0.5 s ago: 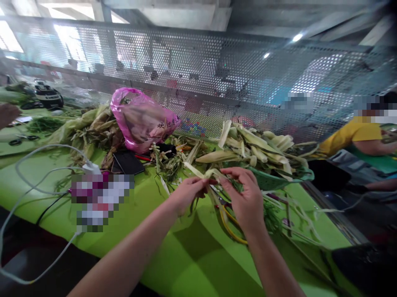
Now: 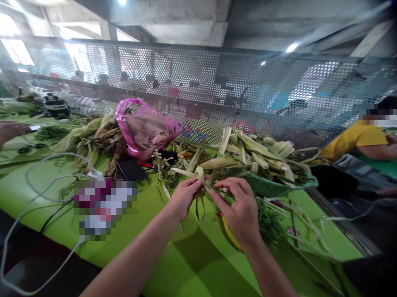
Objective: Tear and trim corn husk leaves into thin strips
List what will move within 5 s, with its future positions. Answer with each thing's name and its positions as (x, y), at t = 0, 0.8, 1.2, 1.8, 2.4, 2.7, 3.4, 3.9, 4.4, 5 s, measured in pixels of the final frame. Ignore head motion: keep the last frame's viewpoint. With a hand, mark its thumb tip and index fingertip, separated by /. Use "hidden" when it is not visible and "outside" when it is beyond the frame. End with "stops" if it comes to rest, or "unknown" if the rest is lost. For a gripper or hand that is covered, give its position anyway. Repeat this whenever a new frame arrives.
knotted pale green corn husk strips: (203, 181) (204, 183) (205, 183) (206, 185) (210, 187) (214, 186) (213, 189) (206, 182) (205, 182) (209, 185)
left hand: (206, 180)/(209, 177) (209, 183)/(209, 184) (208, 180)/(207, 185) (208, 181)/(207, 187) (211, 181)/(208, 186) (214, 184)/(204, 189) (212, 194)/(212, 200) (209, 184)/(207, 189) (205, 179)/(204, 189) (208, 186)/(206, 195)
right hand: (214, 190)/(217, 187) (211, 193)/(211, 197) (212, 195)/(213, 199) (210, 190)/(211, 191) (215, 188)/(215, 192) (219, 186)/(221, 190) (215, 188)/(215, 191) (213, 188)/(215, 191) (214, 191)/(217, 197) (216, 187)/(214, 186)

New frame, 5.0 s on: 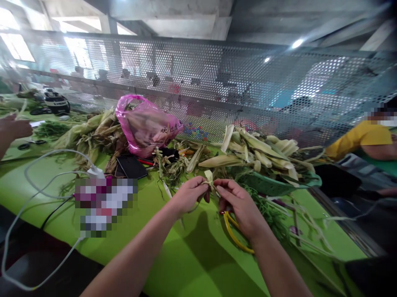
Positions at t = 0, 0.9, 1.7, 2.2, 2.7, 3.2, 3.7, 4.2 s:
left hand: (209, 185)/(208, 193) (214, 192)/(213, 196) (215, 186)/(212, 188) (211, 193)/(211, 197) (216, 196)/(213, 200) (208, 182)/(206, 185) (206, 178)/(205, 179) (203, 177)/(203, 178)
right hand: (218, 186)/(215, 185) (219, 187)/(216, 186) (215, 188)/(212, 190) (218, 189)/(216, 188) (214, 189)/(212, 188) (220, 186)/(220, 184) (205, 192)/(205, 194) (215, 189)/(215, 187)

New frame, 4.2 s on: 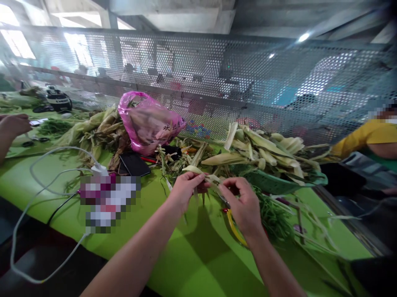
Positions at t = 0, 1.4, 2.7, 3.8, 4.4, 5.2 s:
knotted pale green corn husk strips: (208, 178) (205, 178) (215, 182) (216, 185) (209, 180) (212, 184)
left hand: (207, 175)/(207, 175) (204, 174)/(205, 176) (219, 184)/(216, 183) (221, 194)/(219, 189) (211, 179)/(209, 182) (214, 203)/(214, 204)
right hand: (219, 186)/(219, 185) (218, 186)/(217, 186) (220, 184)/(221, 185) (221, 185)/(221, 184) (215, 185)/(211, 187) (215, 188)/(216, 183)

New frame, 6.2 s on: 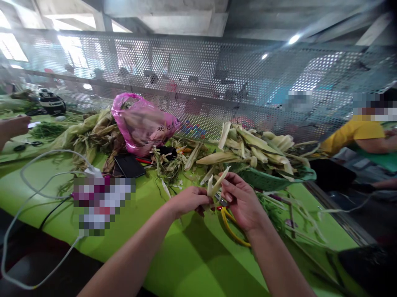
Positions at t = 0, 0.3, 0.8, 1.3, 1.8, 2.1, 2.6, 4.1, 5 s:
knotted pale green corn husk strips: (213, 191) (211, 193) (207, 188) (207, 184) (204, 185) (204, 185) (204, 184) (202, 183) (208, 186)
left hand: (213, 203)/(214, 205) (211, 199)/(211, 201) (209, 195)/(206, 188) (205, 197)/(207, 189) (203, 198)/(204, 191) (206, 198)/(204, 192) unknown
right hand: (222, 181)/(223, 177) (226, 181)/(227, 179) (210, 190)/(207, 190) (209, 194)/(208, 198) (209, 193)/(199, 189) (208, 193)/(200, 188) (208, 192)/(200, 185) (207, 183)/(209, 187) (218, 178)/(219, 182)

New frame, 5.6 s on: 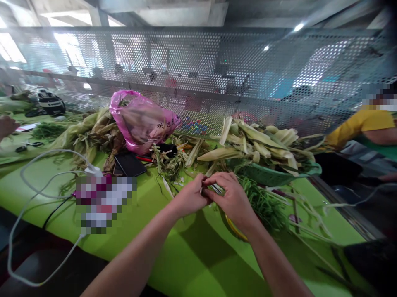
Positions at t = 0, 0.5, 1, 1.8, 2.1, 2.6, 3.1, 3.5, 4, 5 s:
knotted pale green corn husk strips: (202, 186) (212, 188) (218, 191) (206, 181) (206, 180) (214, 183) (205, 183) (213, 186) (205, 178) (203, 179)
left hand: (208, 198)/(209, 189) (218, 205)/(219, 190) (222, 206)/(220, 198) (207, 172)/(201, 181) (207, 172)/(200, 181) (218, 187)/(212, 192) (214, 194)/(212, 199) (223, 201)/(218, 206) (205, 171)/(208, 180) (205, 171)/(204, 180)
right hand: (206, 188)/(204, 185) (213, 180)/(215, 182) (220, 175)/(221, 176) (216, 178)/(220, 185) (219, 177)/(222, 184) (220, 176)/(219, 178) (212, 183)/(210, 179) (216, 179)/(216, 181) (214, 178)/(215, 186) (210, 185)/(213, 190)

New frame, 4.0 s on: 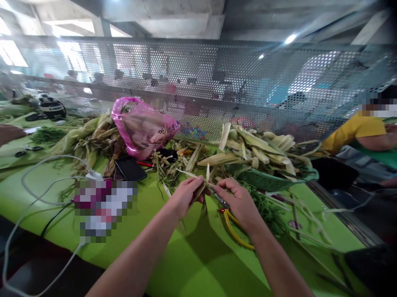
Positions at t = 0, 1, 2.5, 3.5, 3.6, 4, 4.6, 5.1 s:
left hand: (206, 177)/(209, 186) (206, 177)/(205, 186) (209, 187)/(207, 187) (208, 188)/(204, 194) (209, 189)/(204, 195) (207, 181)/(210, 180) (211, 184)/(210, 187) (214, 188)/(216, 188)
right hand: (215, 184)/(216, 192) (211, 191)/(214, 196) (214, 188)/(215, 187) (217, 187)/(214, 190) (217, 186)/(214, 190) (227, 181)/(228, 179) (214, 184)/(212, 182) (216, 185)/(215, 185)

